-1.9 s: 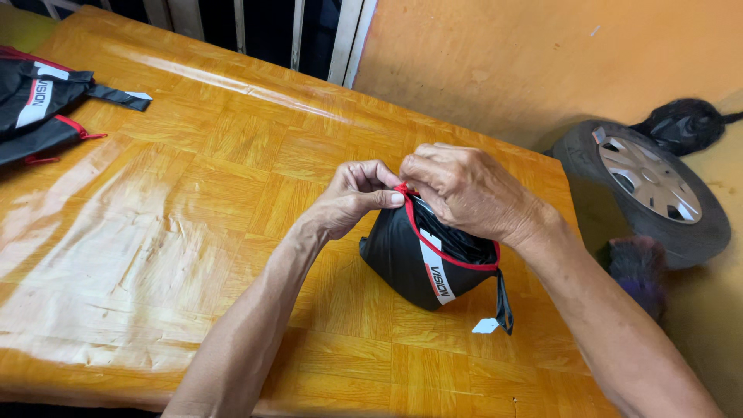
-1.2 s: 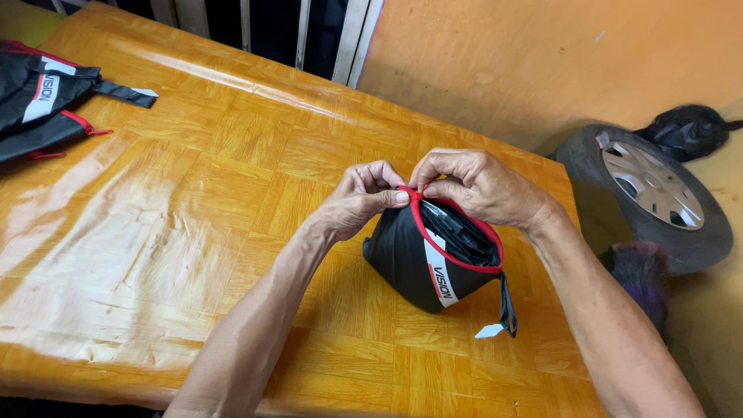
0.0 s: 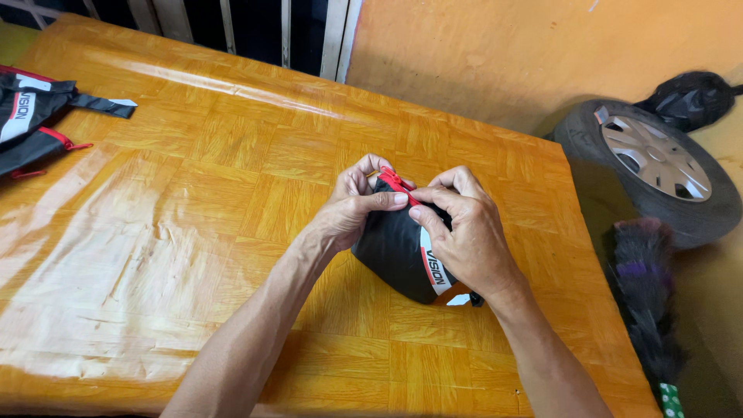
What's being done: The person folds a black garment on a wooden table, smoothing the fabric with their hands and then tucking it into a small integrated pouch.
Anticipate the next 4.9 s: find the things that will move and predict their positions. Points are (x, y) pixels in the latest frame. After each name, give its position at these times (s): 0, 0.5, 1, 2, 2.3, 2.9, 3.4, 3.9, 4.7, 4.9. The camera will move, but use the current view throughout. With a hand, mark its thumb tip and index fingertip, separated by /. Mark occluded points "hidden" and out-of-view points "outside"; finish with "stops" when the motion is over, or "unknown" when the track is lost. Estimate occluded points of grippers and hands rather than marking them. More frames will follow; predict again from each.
left hand: (408, 198)/(393, 173) (406, 194)/(389, 170) (408, 193)/(378, 170) (415, 223)/(414, 166) (415, 217)/(412, 180) (421, 209)/(416, 182) (419, 211)/(414, 184) (422, 211)/(415, 183) (418, 211)/(406, 189) (420, 209)/(408, 188)
right hand: (415, 204)/(410, 195) (384, 172)/(378, 165) (390, 167)/(381, 158) (417, 224)/(428, 202) (425, 219)/(426, 214) (434, 211)/(425, 210) (429, 208)/(424, 198) (429, 218)/(421, 206) (428, 195)/(420, 208) (434, 189)/(424, 197)

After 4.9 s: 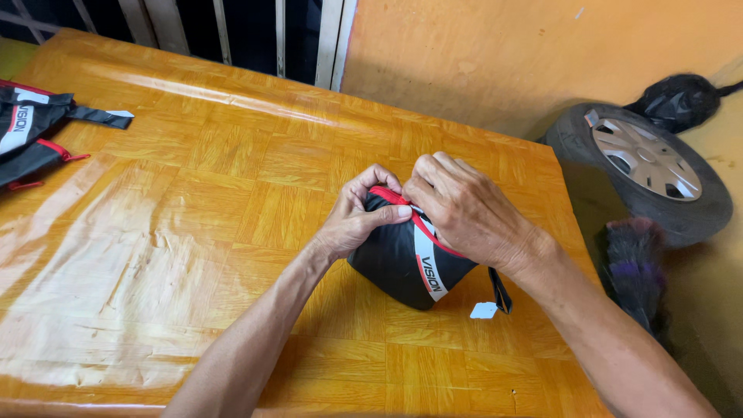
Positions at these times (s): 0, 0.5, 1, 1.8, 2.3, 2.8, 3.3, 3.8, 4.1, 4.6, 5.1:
left hand: (412, 212)/(400, 192) (416, 218)/(409, 200) (425, 242)/(411, 202) (422, 238)/(417, 208) (424, 234)/(418, 205) (426, 237)/(418, 208) (420, 239)/(415, 206) (419, 237)/(414, 211) (420, 235)/(414, 207) (424, 237)/(408, 213) (420, 239)/(403, 212)
right hand: (425, 192)/(415, 200) (436, 205)/(434, 212) (426, 247)/(436, 226) (428, 241)/(438, 226) (427, 242)/(431, 228) (427, 242)/(430, 228) (430, 241)/(423, 232) (429, 241)/(429, 236) (438, 222)/(421, 212) (442, 213)/(444, 223) (458, 232)/(453, 219)

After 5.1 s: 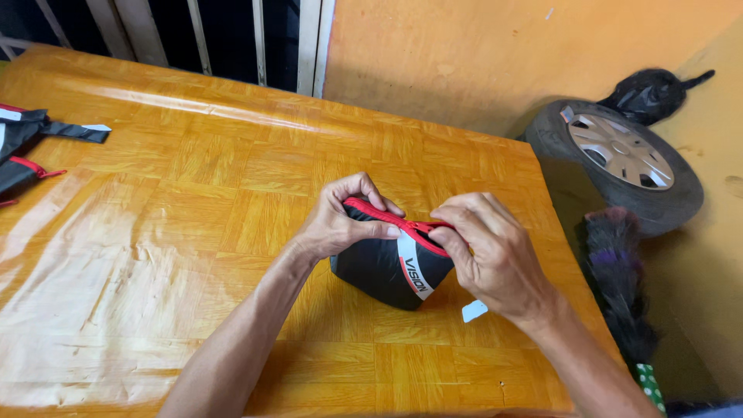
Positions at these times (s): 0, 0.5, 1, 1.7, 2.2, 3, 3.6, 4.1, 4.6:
black pouch with red zipper: (391, 255) (394, 262) (392, 259) (392, 264) (396, 265) (400, 267) (398, 269) (400, 265) (403, 257)
left hand: (401, 238)/(384, 213) (407, 260)/(415, 212) (420, 246)/(418, 234) (424, 247)/(424, 226) (422, 244)/(425, 231) (426, 246)/(426, 236) (418, 247)/(423, 234) (414, 248)/(420, 240) (420, 232)/(421, 220)
right hand: (435, 228)/(430, 216) (418, 262)/(432, 245) (426, 251)/(428, 232) (426, 252)/(429, 228) (432, 246)/(436, 242) (427, 239)/(430, 224) (460, 222)/(444, 241) (500, 233)/(459, 246) (501, 233)/(487, 233)

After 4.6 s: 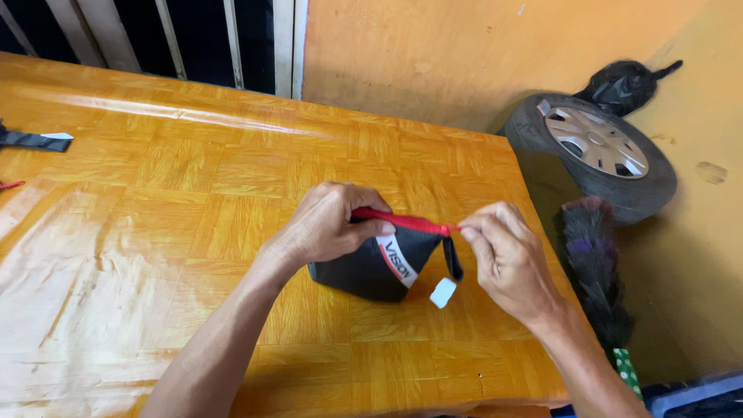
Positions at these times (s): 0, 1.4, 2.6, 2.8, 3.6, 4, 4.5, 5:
black pouch with red zipper: (371, 255) (368, 198) (364, 218) (361, 223) (367, 214) (378, 197) (368, 198) (377, 211)
left hand: (387, 230)/(389, 218) (376, 186)/(349, 195) (361, 184)/(337, 196) (349, 182)/(328, 199) (378, 209)/(356, 201) (367, 180)/(340, 179) (329, 162)/(368, 196) (378, 196)/(360, 201)
right hand: (468, 227)/(455, 228) (392, 165)/(389, 194) (388, 171)/(362, 193) (373, 183)/(361, 202) (375, 190)/(379, 201) (437, 157)/(388, 170) (371, 202)/(407, 178) (404, 182)/(399, 211)

